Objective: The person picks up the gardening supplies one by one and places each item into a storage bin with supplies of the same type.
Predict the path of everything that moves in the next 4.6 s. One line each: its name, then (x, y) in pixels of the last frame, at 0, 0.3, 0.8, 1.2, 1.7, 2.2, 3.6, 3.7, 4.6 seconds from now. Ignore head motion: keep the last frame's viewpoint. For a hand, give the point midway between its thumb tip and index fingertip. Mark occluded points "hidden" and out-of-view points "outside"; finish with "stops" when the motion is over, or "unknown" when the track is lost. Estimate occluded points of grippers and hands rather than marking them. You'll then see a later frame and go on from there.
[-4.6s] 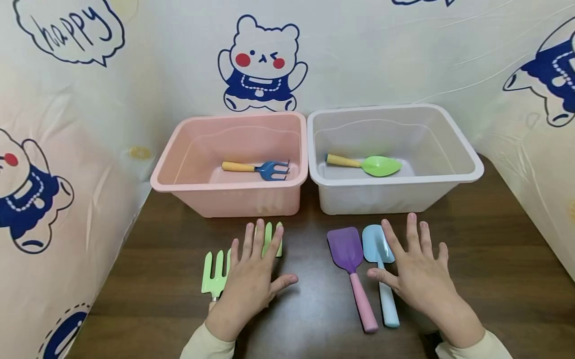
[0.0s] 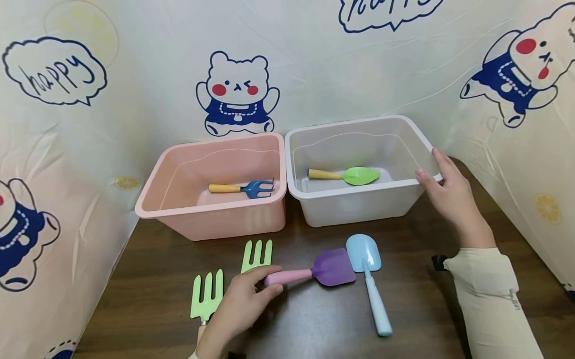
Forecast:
purple shovel with pink handle: (313, 272) (314, 276) (316, 272) (313, 253) (313, 241) (312, 233) (307, 179) (309, 174) (318, 145)
left hand: (275, 278) (274, 281) (273, 277) (265, 262) (263, 252) (261, 244) (252, 188) (254, 183) (264, 149)

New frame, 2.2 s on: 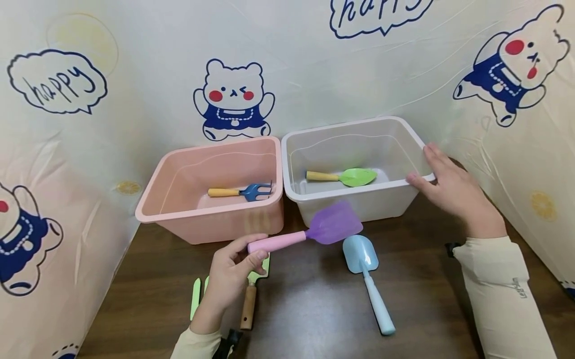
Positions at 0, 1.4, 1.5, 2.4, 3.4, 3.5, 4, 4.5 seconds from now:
purple shovel with pink handle: (307, 234) (301, 181) (302, 177) (311, 148) (343, 112) (346, 107) (365, 93) (364, 115)
left hand: (258, 246) (248, 190) (249, 186) (259, 152) (296, 112) (299, 108) (320, 98) (327, 115)

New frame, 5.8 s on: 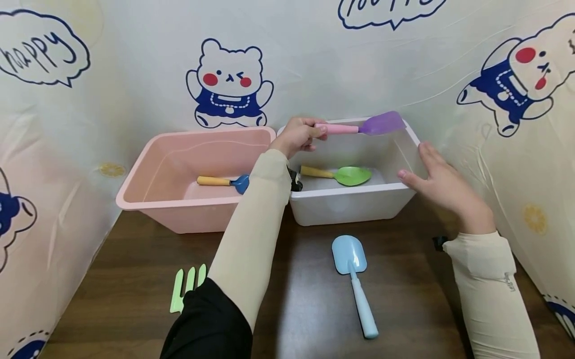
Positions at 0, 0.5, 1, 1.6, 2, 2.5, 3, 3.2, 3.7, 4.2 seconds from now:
purple shovel with pink handle: (360, 129) (357, 131) (357, 133) (357, 143) (360, 149) (361, 155) (361, 158) (362, 160) (343, 176) (337, 188)
left hand: (320, 126) (319, 128) (320, 130) (321, 136) (324, 140) (325, 142) (324, 145) (325, 147) (331, 132) (333, 126)

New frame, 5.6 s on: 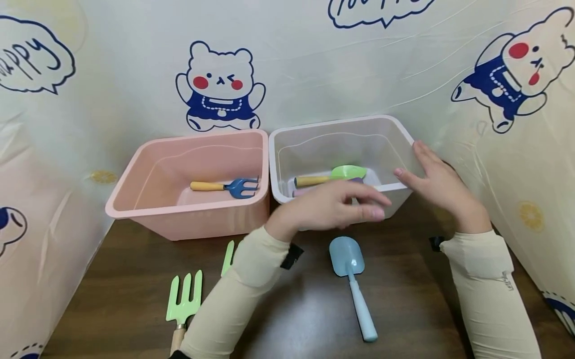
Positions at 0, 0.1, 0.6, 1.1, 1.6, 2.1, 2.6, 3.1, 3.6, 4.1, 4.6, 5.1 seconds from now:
light blue shovel: (353, 281) (353, 281) (351, 276) (350, 282) (342, 278) (342, 274) (342, 269) (344, 263) (354, 261) (355, 230) (350, 182) (354, 133)
left hand: (378, 214) (382, 240) (376, 319) (359, 329) (336, 303) (310, 297) (305, 285) (313, 272) (319, 265) (307, 239) (300, 193) (302, 147)

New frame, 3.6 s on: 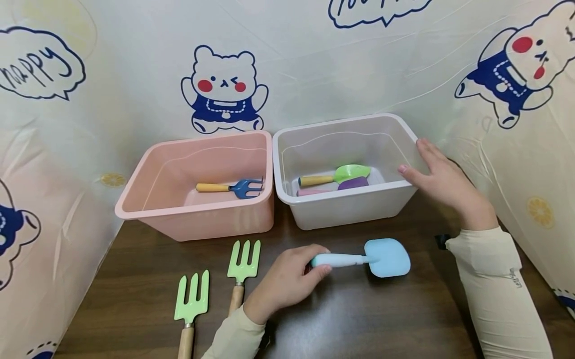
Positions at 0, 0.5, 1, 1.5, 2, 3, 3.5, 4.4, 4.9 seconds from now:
light blue shovel: (359, 259) (360, 228) (355, 180) (359, 131) (369, 92) (364, 86) (357, 92) (358, 160) (366, 138)
left hand: (324, 263) (311, 236) (303, 191) (305, 145) (316, 107) (321, 96) (319, 106) (332, 146) (334, 132)

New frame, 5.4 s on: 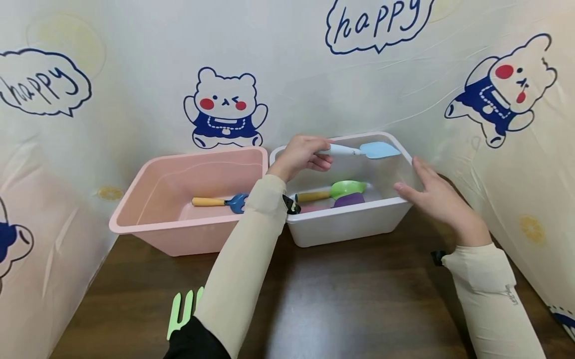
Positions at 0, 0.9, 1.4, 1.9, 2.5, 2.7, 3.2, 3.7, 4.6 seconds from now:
light blue shovel: (356, 152) (358, 169) (363, 161) (365, 164) (366, 165) (366, 167) (365, 168) (359, 185) (333, 207)
left hand: (325, 145) (328, 160) (329, 155) (332, 160) (334, 164) (334, 167) (335, 171) (325, 181) (325, 195)

